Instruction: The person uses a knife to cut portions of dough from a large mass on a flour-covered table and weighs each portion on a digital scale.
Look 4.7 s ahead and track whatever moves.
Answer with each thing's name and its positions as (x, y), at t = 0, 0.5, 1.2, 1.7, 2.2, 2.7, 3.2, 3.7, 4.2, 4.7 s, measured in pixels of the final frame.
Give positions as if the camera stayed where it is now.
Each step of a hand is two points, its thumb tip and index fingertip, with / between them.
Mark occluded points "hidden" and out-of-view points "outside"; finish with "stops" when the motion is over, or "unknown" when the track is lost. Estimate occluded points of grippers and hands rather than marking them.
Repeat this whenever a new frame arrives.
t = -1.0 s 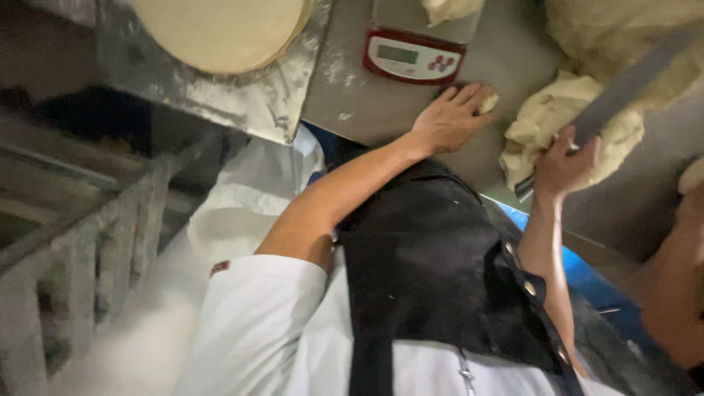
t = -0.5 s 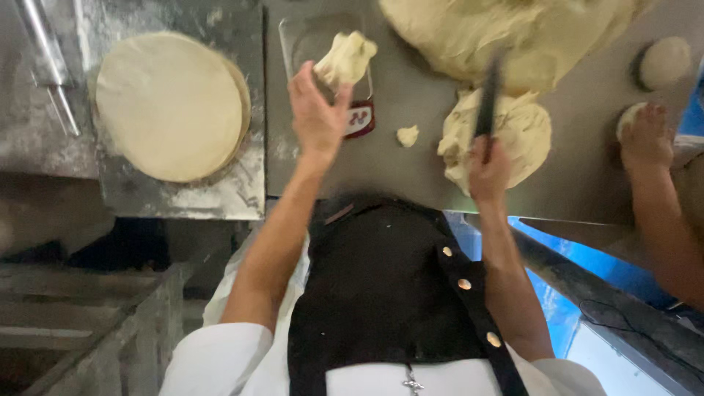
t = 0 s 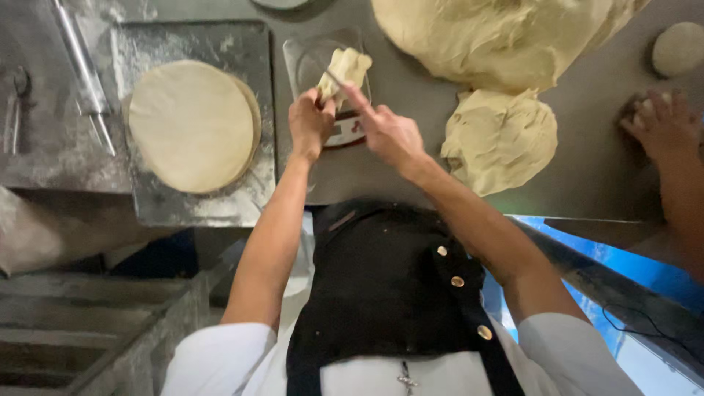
large steel knife: (343, 86) (404, 87) (482, 88) (469, 98) (439, 117) (414, 142) (412, 151) (439, 142) (425, 147) (419, 150)
left hand: (332, 99)/(327, 104) (362, 169)/(356, 167) (416, 140)/(424, 122) (405, 140)/(404, 138) (402, 139)/(399, 132) (401, 133)/(399, 135) (331, 56)/(321, 34) (418, 128)/(414, 131) (400, 136)/(401, 133) (367, 75)/(364, 74)
right hand: (370, 123)/(356, 85) (365, 110)/(339, 62) (476, 118)/(484, 121) (466, 116)/(474, 122) (443, 155)/(447, 155) (427, 173)/(434, 166) (424, 176)/(432, 175) (440, 178)/(445, 177) (432, 182)/(439, 183) (427, 182)/(435, 181)

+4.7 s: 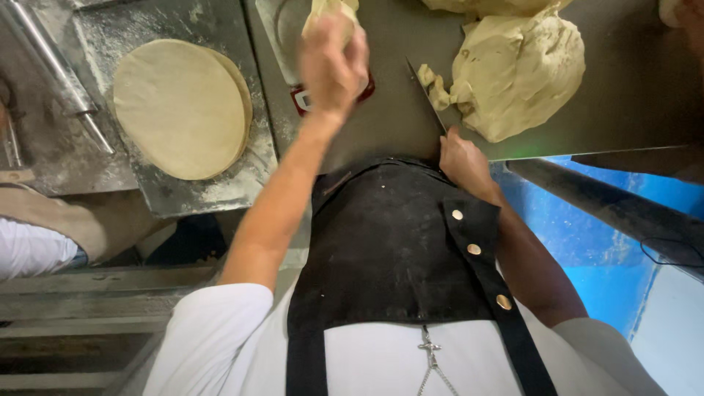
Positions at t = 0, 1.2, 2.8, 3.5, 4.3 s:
large steel knife: (430, 106) (464, 86) (501, 38) (497, 62) (491, 46)
left hand: (357, 31)/(353, 31) (425, 134)/(426, 135) unknown
right hand: (443, 140)/(452, 138) (466, 117)/(475, 118) (496, 70)/(501, 78) (477, 87)/(479, 106) (474, 67)/(470, 86)

